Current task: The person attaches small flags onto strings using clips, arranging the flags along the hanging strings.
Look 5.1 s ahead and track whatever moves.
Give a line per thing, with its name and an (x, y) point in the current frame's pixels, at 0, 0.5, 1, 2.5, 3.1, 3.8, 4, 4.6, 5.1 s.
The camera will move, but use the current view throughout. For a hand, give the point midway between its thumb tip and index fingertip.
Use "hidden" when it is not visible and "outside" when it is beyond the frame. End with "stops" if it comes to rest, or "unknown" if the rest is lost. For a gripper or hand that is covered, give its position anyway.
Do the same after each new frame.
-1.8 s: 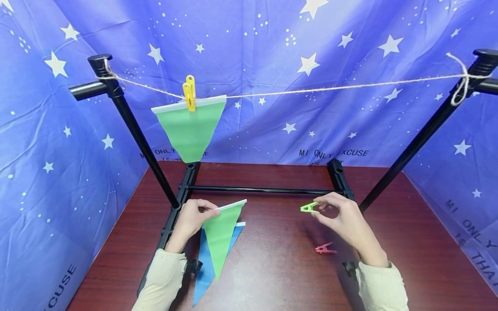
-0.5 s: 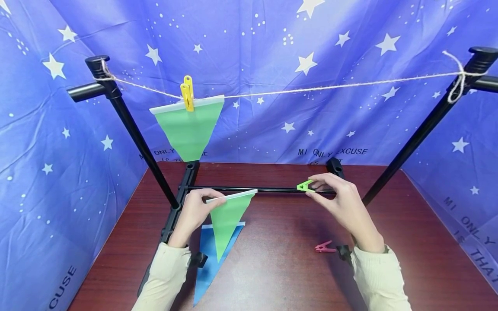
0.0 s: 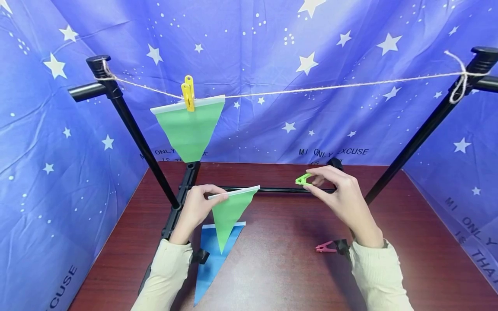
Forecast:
green triangular flag: (230, 210) (232, 203) (236, 198) (246, 182) (252, 174) (255, 166) (256, 163) (256, 156) (258, 146)
green clothespin: (303, 180) (302, 171) (302, 165) (297, 150) (295, 144) (293, 135) (292, 133) (289, 125) (285, 118)
left hand: (231, 196) (233, 190) (235, 186) (246, 173) (248, 165) (251, 155) (252, 152) (254, 143) (254, 133)
right hand: (311, 180) (309, 173) (308, 167) (302, 150) (299, 145) (299, 136) (298, 134) (297, 125) (293, 116)

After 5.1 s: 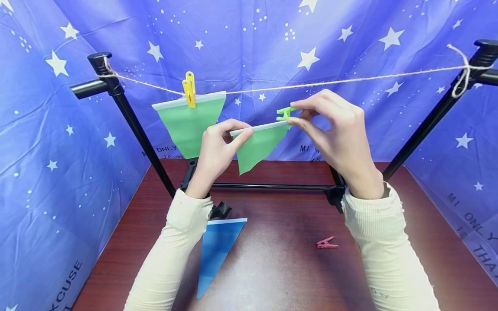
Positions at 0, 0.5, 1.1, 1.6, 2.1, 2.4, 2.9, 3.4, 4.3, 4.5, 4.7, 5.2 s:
green triangular flag: (259, 143) (261, 138) (267, 130) (269, 126) (267, 122) (267, 121) (267, 120) (265, 123) (264, 122) (264, 123) (265, 121) (271, 121)
green clothespin: (286, 114) (285, 107) (285, 94) (279, 87) (276, 88) (277, 93) stops
left hand: (255, 129) (259, 122) (264, 112) (266, 106) (264, 101) (263, 100) (263, 97) (263, 98) (263, 100) (262, 103) (261, 106) (256, 118)
right hand: (294, 112) (295, 104) (297, 91) (289, 83) (284, 84) (285, 87) (285, 90) (284, 92) (283, 91) (284, 91) (286, 93) (290, 102)

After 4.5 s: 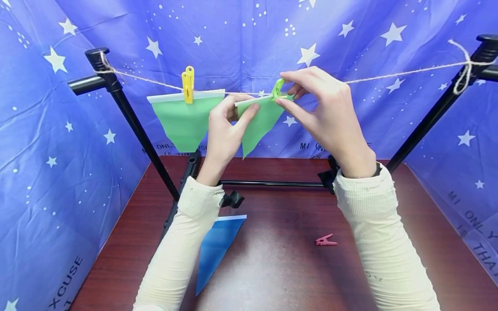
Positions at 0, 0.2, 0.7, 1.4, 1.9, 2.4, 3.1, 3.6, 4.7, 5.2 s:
left hand: (261, 100) (260, 103) (254, 115) (244, 131) (236, 144) (231, 155) (226, 169) (223, 178) (222, 195) (222, 203)
right hand: (283, 88) (285, 89) (288, 98) (296, 118) (301, 133) (306, 147) (311, 164) (314, 174) (321, 198) (324, 210)

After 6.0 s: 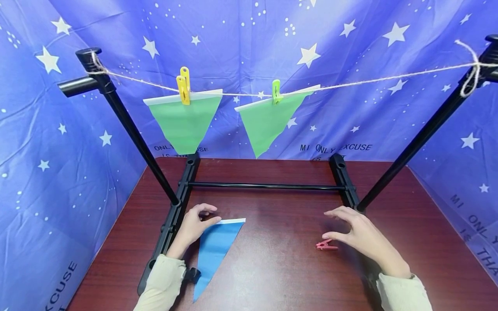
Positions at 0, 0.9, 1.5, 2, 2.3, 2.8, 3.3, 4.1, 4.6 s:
blue triangular flag: (216, 247) (216, 247) (216, 247) (216, 247) (215, 247) (215, 247) (216, 246) (216, 242) (218, 236)
red clothespin: (326, 245) (326, 245) (325, 245) (325, 245) (324, 244) (323, 240) (320, 235) (320, 229) (321, 227)
left hand: (221, 216) (219, 221) (221, 225) (221, 227) (220, 227) (220, 227) (220, 225) (222, 220) (224, 216)
right hand: (328, 226) (328, 238) (329, 246) (331, 248) (331, 248) (330, 245) (326, 239) (324, 230) (326, 229)

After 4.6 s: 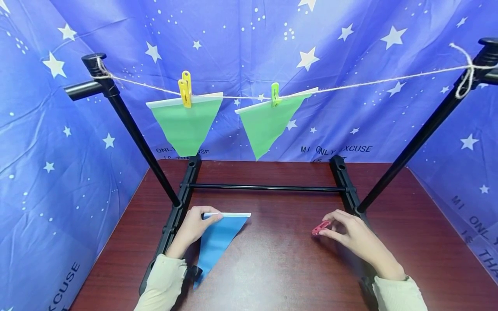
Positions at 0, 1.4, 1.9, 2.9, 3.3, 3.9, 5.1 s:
blue triangular flag: (219, 237) (223, 228) (225, 224) (235, 217) (241, 212) (251, 204) (277, 192)
red clothespin: (321, 228) (325, 213) (326, 211) (333, 204) (335, 198) (334, 186) (332, 165)
left hand: (225, 217) (228, 210) (231, 209) (241, 203) (246, 198) (256, 192) (280, 181)
right hand: (326, 229) (329, 218) (331, 215) (339, 207) (341, 201) (341, 190) (337, 167)

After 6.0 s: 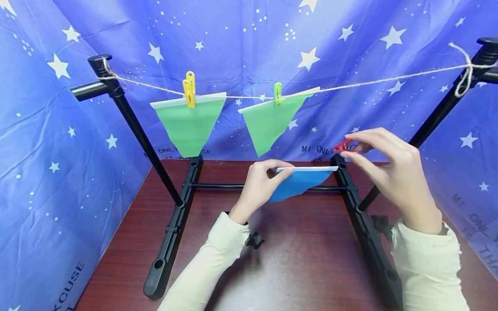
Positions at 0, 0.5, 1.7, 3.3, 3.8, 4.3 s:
blue triangular flag: (300, 181) (307, 175) (325, 156) (350, 135) (354, 129) (352, 126)
red clothespin: (343, 146) (350, 133) (370, 104) hidden (381, 82) (370, 95)
left hand: (298, 169) (305, 162) (323, 142) (349, 118) (351, 114) (352, 109)
right hand: (352, 149) (359, 134) (381, 99) unknown

